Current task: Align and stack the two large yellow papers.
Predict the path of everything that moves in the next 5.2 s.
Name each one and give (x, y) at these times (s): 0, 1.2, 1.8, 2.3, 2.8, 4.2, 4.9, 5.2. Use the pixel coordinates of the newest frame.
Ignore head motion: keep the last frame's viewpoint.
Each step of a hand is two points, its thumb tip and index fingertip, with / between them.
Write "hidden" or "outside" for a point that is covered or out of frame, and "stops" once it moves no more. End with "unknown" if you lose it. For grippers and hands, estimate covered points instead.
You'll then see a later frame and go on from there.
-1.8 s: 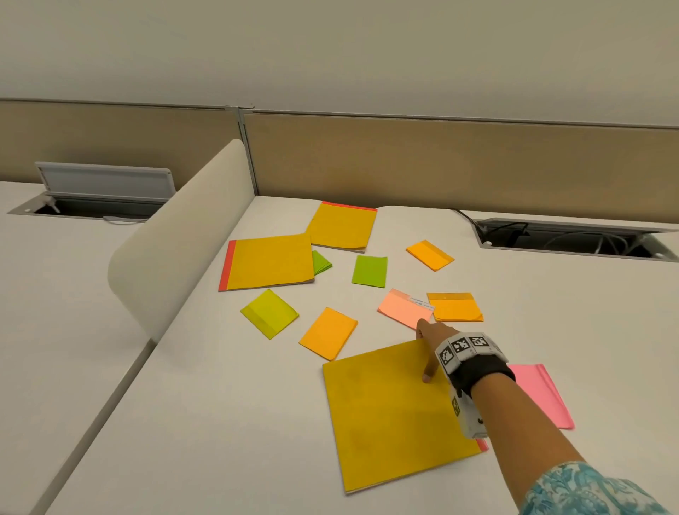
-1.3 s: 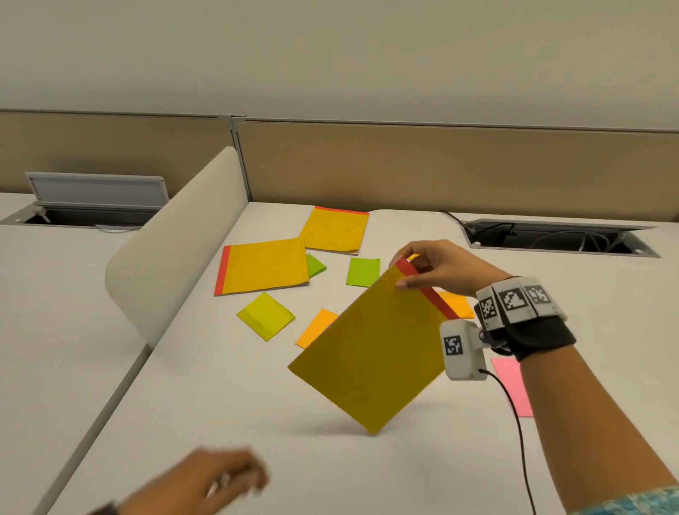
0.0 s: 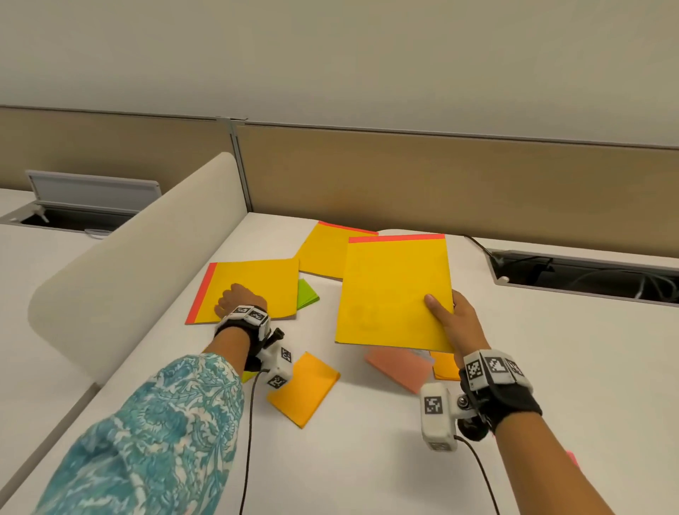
large yellow pad with red binding: (249, 289) (254, 231) (365, 325) (381, 338) (401, 356) (377, 316) (420, 293) (416, 289)
left hand: (254, 299)/(238, 294) (218, 207)/(199, 201) (290, 267)/(299, 271) (331, 279)/(326, 262) (346, 275)/(352, 269) (329, 279)/(325, 283) (321, 274)/(316, 271) (340, 280)/(329, 264)
right hand: (427, 294)/(433, 288) (423, 300)/(425, 290) (431, 313)/(415, 299) (419, 322)/(423, 299) (446, 301)/(449, 289) (421, 335)/(424, 320) (445, 304)/(450, 310) (440, 302)/(443, 304)

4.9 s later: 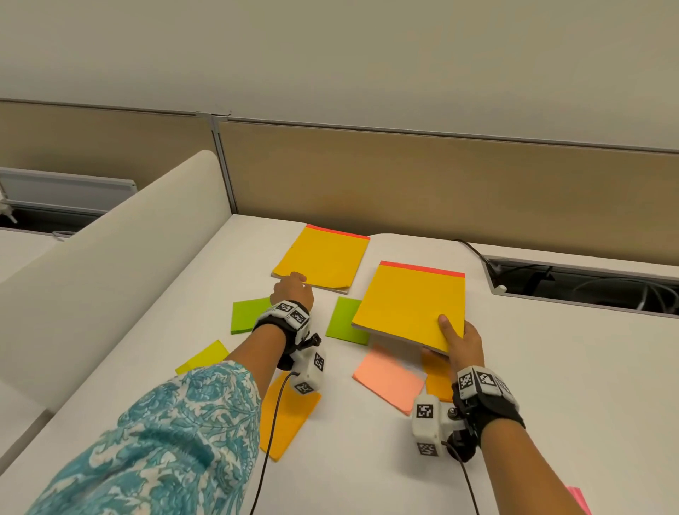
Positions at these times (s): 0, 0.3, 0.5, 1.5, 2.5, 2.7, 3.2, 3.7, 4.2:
large yellow pad with red binding: (323, 258) (323, 258) (326, 251) (337, 230) (402, 306) (398, 318) (416, 346) (419, 416) (414, 425)
left hand: (308, 284)/(303, 280) (329, 289)/(318, 271) (341, 292)/(319, 278) (324, 248)/(321, 250) (349, 280)/(322, 286) (345, 291)/(329, 290) (359, 308)/(344, 290) (349, 286)/(355, 283) (344, 286)/(358, 317)
right hand: (441, 317)/(446, 321) (435, 315)/(438, 316) (435, 318)/(436, 320) (433, 316)/(434, 316) (445, 319)/(431, 302) (451, 323)/(431, 310) (453, 339)/(466, 313) (479, 323)/(483, 324) (486, 325)/(478, 332)

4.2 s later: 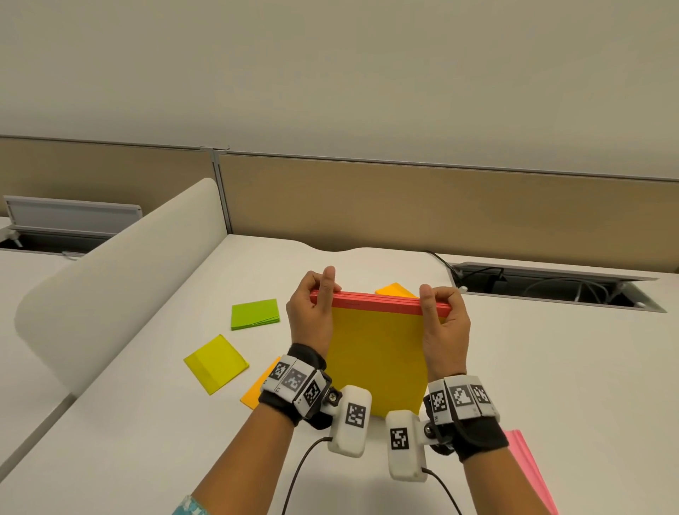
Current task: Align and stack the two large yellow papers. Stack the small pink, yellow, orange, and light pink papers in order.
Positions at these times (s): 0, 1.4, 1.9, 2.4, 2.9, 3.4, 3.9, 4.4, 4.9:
large yellow pad with red binding: (378, 353) (346, 291) (328, 267) (329, 259) stops
small pink paper: (529, 467) (529, 467) (529, 467) (529, 467) (529, 467) (529, 467) (529, 467) (497, 480) (467, 438)
small orange paper: (258, 387) (258, 387) (258, 387) (258, 387) (258, 387) (258, 387) (258, 387) (302, 376) (304, 372)
left hand: (327, 267)/(338, 289) (303, 293)/(305, 305) (295, 282)/(297, 279) (297, 275)/(297, 279) (306, 267)/(293, 268) (301, 331)/(299, 324) (282, 387)/(275, 351) (290, 391)/(278, 355) (309, 385)/(279, 360)
right hand: (429, 288)/(426, 295) (380, 292)/(373, 295) (359, 282)/(364, 283) (347, 279)/(352, 283) (365, 274)/(373, 272) (405, 350)/(412, 333) (495, 455)/(479, 413) (489, 422)/(489, 394) (454, 439)/(455, 400)

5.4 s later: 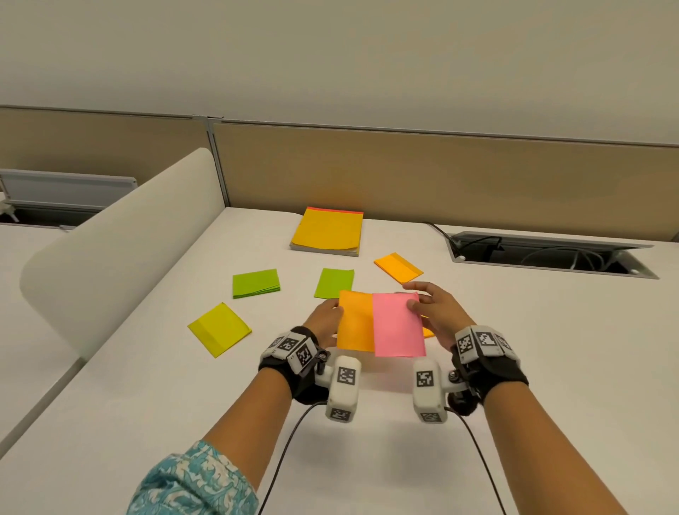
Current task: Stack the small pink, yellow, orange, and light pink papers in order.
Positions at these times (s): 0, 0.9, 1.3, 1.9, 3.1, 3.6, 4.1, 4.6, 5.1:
small pink paper: (398, 325) (418, 312) (420, 322) (418, 325) (389, 320) (380, 311) (368, 307) (365, 308) (380, 306)
small orange paper: (358, 321) (397, 309) (400, 315) (409, 296) hidden hidden hidden hidden hidden
small yellow paper: (220, 329) (220, 329) (262, 315) (293, 325) (369, 336) (369, 333) (347, 311) (343, 310) (344, 317)
small orange paper: (428, 332) (428, 332) (428, 332) (428, 332) (428, 332) (428, 332) (407, 322) (417, 320) (371, 319)
left hand: (343, 311)/(354, 308) (278, 303)/(248, 296) (283, 312)/(277, 310) (298, 327)/(265, 317) (355, 327)/(363, 302) (358, 336)/(359, 307) (333, 305)/(326, 297) (327, 309)/(340, 301) (345, 311)/(354, 303)
right hand: (407, 305)/(400, 290) (423, 315)/(430, 312) (430, 326)/(435, 322) (434, 331)/(434, 323) (380, 334)/(383, 311) (383, 337)/(380, 315) (409, 322)/(426, 306) (425, 324)/(450, 320) (374, 308)/(375, 288)

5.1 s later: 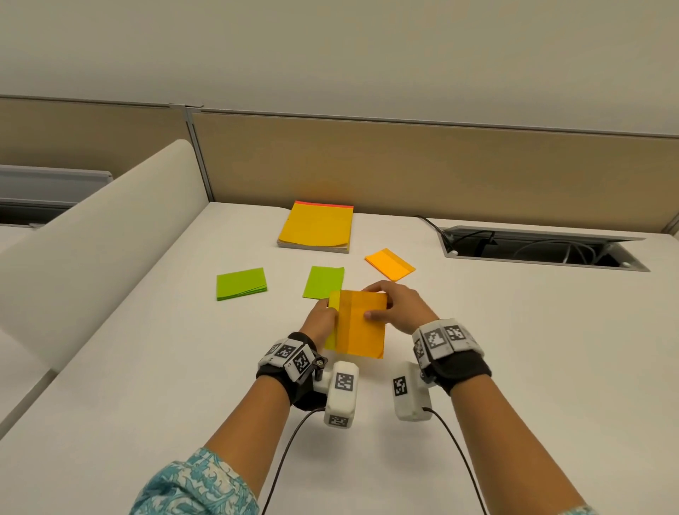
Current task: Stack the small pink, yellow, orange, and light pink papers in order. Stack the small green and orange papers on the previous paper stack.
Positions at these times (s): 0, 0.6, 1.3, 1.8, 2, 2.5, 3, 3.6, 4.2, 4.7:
small pink paper: (371, 307) (389, 304) (376, 311) (432, 317) (430, 319) (428, 318) (399, 319) (421, 310) stops
small orange paper: (361, 324) (362, 318) (367, 334) (409, 321) (410, 321) (406, 326) hidden hidden hidden hidden
small light pink paper: (359, 339) (359, 339) (359, 339) (367, 332) (368, 334) (362, 315) (380, 324) (397, 310) stops
small green paper: (241, 284) (241, 284) (241, 284) (241, 284) (241, 284) (241, 284) (241, 284) (241, 280) (282, 299) (305, 306)
left hand: (334, 314)/(343, 304) (348, 305)/(351, 295) (353, 333)/(350, 310) (354, 334)/(370, 311) (358, 340)/(366, 311) (352, 302)/(358, 306) (360, 313)/(354, 310) (268, 290)/(253, 282) (279, 317)/(257, 288) (299, 291)/(292, 299)
right hand: (364, 311)/(365, 289) (377, 320)/(374, 311) (377, 337)/(375, 318) (419, 327)/(428, 320) (417, 330)/(425, 323) (415, 331)/(424, 323) (398, 325)/(388, 321) (403, 319)/(410, 316) stops

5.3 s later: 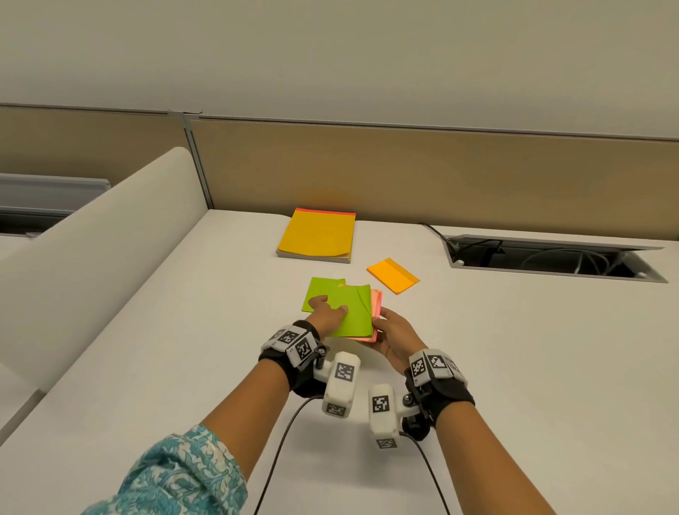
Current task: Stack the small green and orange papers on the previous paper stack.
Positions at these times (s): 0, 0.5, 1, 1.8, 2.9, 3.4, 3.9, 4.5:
small light pink paper: (375, 313) (336, 279) (322, 279) (347, 300) hidden hidden hidden hidden
small green paper: (351, 310) (312, 278) (300, 278) (323, 298) (358, 307) hidden hidden hidden
small orange paper: (393, 275) (393, 275) (382, 290) (392, 337) (361, 331) (362, 331) (360, 313) (368, 346)
left hand: (343, 307)/(327, 304) (304, 278)/(304, 279) (292, 281)/(293, 281) (311, 297)/(312, 296) (346, 323)/(351, 306) (346, 336)/(351, 311) (345, 315)/(341, 302) (341, 340)/(341, 323)
right hand: (372, 319)/(364, 310) (390, 300)/(401, 284) (392, 307)/(389, 305) (398, 342)/(422, 324) (372, 332)/(379, 309) (378, 341)/(377, 322) (370, 330)/(372, 317) (384, 352)/(387, 334)

